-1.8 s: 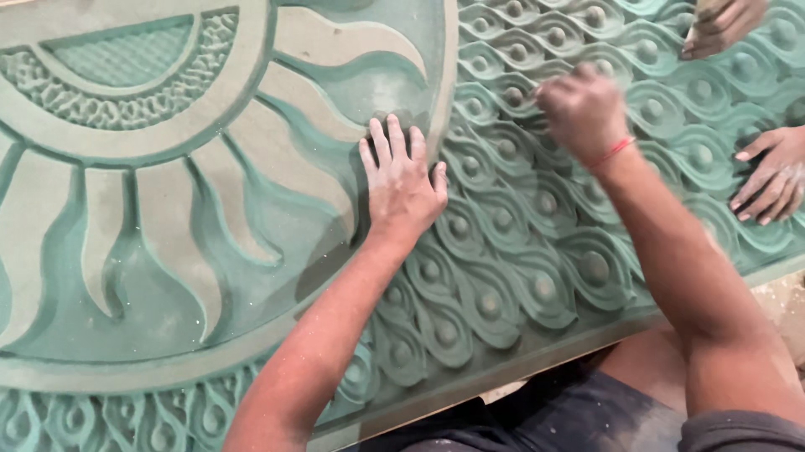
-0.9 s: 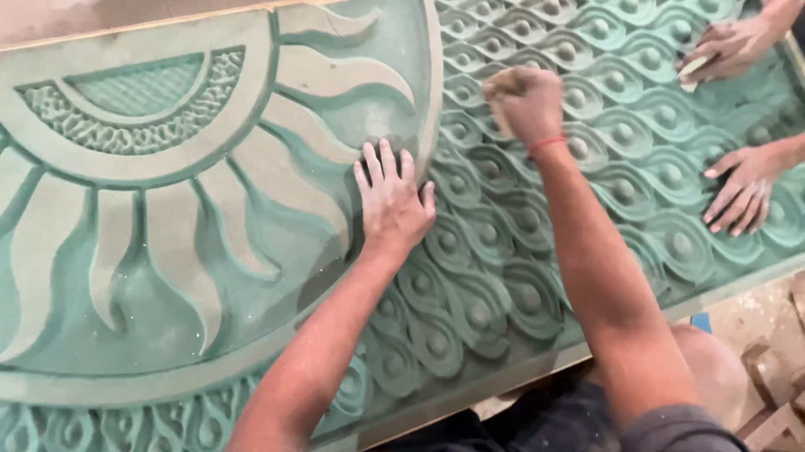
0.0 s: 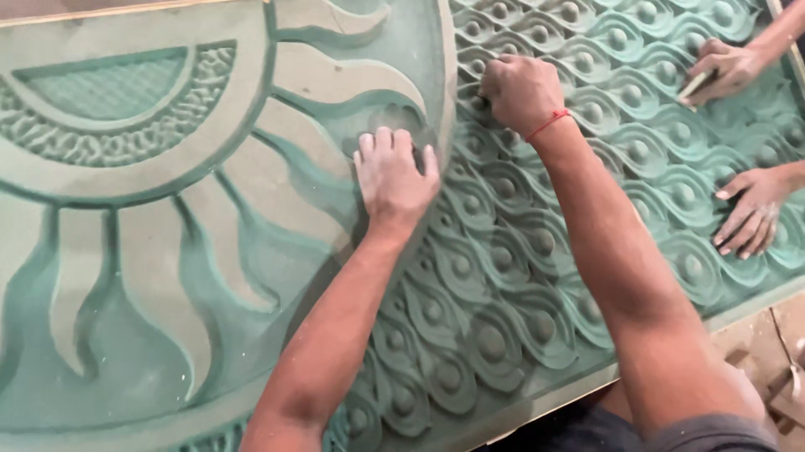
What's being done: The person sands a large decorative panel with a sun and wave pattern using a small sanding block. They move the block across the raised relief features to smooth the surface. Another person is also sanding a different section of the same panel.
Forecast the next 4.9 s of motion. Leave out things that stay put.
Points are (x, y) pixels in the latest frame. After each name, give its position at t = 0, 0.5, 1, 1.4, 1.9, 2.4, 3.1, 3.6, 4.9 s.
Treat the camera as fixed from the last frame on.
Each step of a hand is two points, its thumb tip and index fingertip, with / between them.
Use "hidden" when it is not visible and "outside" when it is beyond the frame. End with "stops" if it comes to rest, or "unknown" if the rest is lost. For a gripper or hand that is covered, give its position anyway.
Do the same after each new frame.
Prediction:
folded beige sandpaper block: (485, 85) (501, 89) (472, 83) (471, 81) (461, 84) (436, 90) (443, 114) (434, 97) (452, 91)
left hand: (429, 148)/(410, 147) (424, 144)/(414, 155) (419, 141)/(408, 150) (409, 139)/(398, 150) (408, 142)/(393, 152) (409, 141)/(388, 150) (413, 139)/(389, 148) (417, 138)/(391, 149) (428, 135)/(405, 146)
right hand: (492, 90)/(491, 92) (491, 87)/(491, 92) (481, 85)/(481, 81) (483, 85)/(483, 80) (467, 90)/(457, 79) (448, 91)/(437, 79) (452, 119)/(452, 116) (454, 116)/(447, 109) (470, 97)/(462, 88)

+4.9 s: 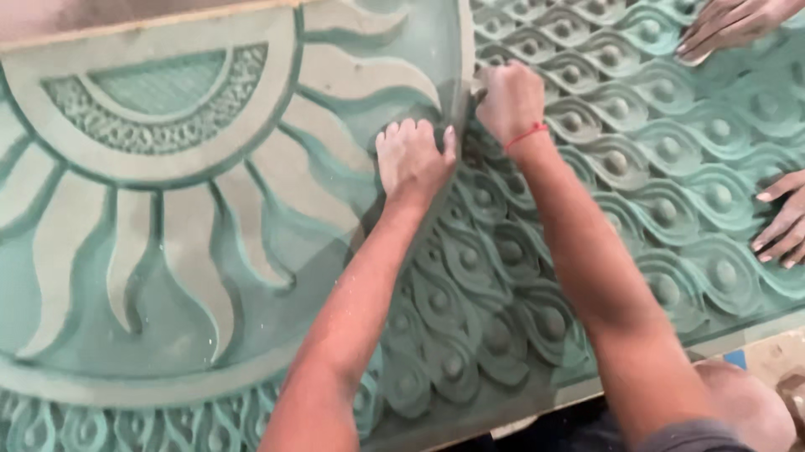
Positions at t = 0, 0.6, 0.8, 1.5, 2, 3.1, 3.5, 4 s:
folded beige sandpaper block: (478, 85) (492, 102) (537, 91) (518, 106) (487, 111) (512, 77) (498, 74) (517, 41)
left hand: (450, 128)/(428, 139) (443, 132)/(424, 135) (415, 152)/(400, 124) (408, 147)/(378, 95) stops
right hand: (496, 91)/(489, 82) (508, 106)/(503, 102) (532, 91)/(536, 97) (521, 112)/(510, 111) (502, 113)/(491, 110) (508, 81)/(516, 74) (497, 77)/(508, 72) (518, 39)/(512, 40)

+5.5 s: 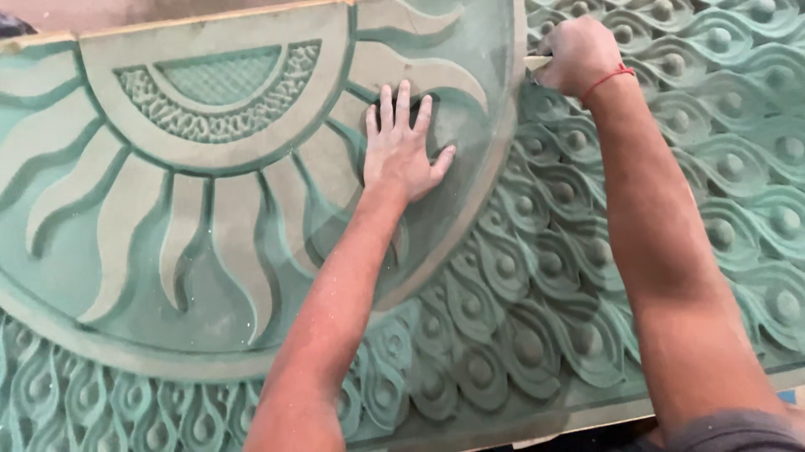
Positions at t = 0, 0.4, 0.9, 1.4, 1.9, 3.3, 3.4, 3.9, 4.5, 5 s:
folded beige sandpaper block: (537, 63) (538, 63) (534, 85) (537, 81) (532, 86) (559, 43) (585, 39) (564, 64) stops
right hand: (540, 75)/(540, 59) (555, 61)/(546, 66) (553, 84)/(543, 82) (546, 90)/(530, 85) (548, 77)/(549, 82) (558, 46)/(558, 39) (584, 33)/(588, 27) (542, 56)/(558, 47) (556, 55)/(581, 55) (557, 57)/(569, 52)

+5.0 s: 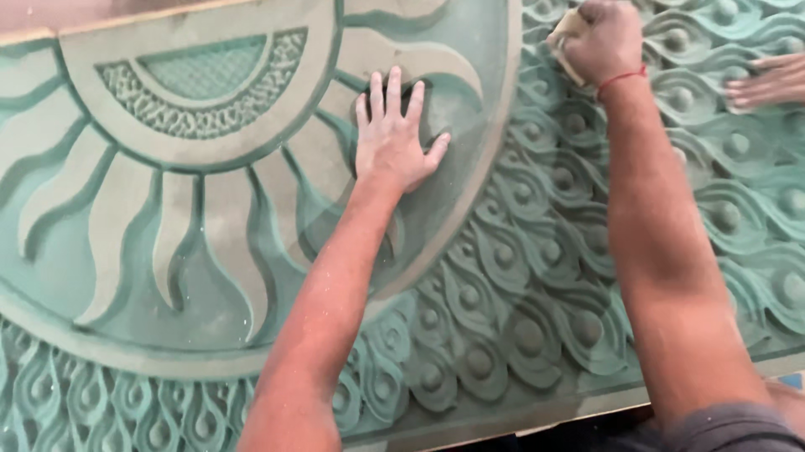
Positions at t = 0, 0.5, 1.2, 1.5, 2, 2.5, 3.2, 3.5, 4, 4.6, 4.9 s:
folded beige sandpaper block: (567, 40) (552, 63) (554, 64) (553, 60) (547, 80) (568, 60) (560, 63) (553, 72) (560, 50) (551, 64) (597, 38)
right hand: (555, 34)/(567, 28) (535, 73)/(569, 66) (550, 66)/(568, 61) (551, 58)/(565, 62) (563, 74)/(560, 75) (551, 55)/(558, 48) (569, 67)/(557, 71) (559, 61)/(564, 49) (581, 43)/(577, 33) (546, 68)/(558, 62) (579, 26)/(601, 29)

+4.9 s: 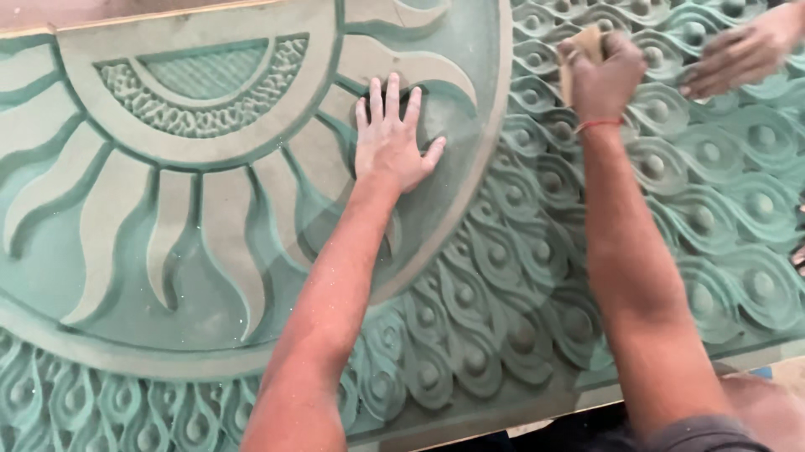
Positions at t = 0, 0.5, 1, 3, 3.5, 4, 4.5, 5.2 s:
folded beige sandpaper block: (579, 55) (526, 36) (544, 36) (521, 34) (563, 62) (566, 55) (577, 42) (541, 73)
right hand: (562, 44)/(582, 47) (533, 30)/(532, 26) (540, 36)/(547, 26) (526, 24)/(535, 18) (547, 70)/(574, 50) (549, 60)/(582, 43) (582, 46)/(575, 45) (544, 81)/(533, 76)

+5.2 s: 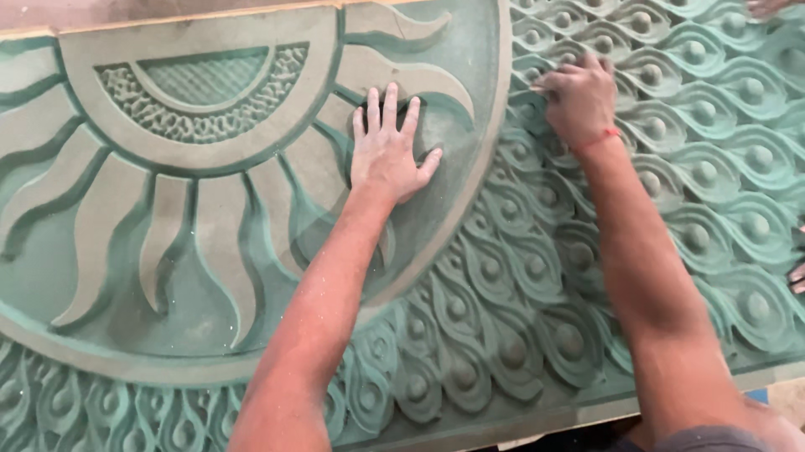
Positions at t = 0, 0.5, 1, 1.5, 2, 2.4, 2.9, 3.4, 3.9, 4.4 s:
folded beige sandpaper block: (541, 85) (522, 80) (515, 68) (517, 74) (552, 89) (546, 92) (543, 87) (557, 85) (566, 68) (538, 54)
right hand: (544, 94)/(533, 88) (539, 84)/(524, 78) (534, 77)/(519, 72) (542, 80)/(522, 77) (566, 88)/(553, 88) (563, 90)/(544, 89) (557, 89)/(548, 91) (570, 87)/(555, 89) (561, 67)/(577, 54) (541, 52)/(552, 48)

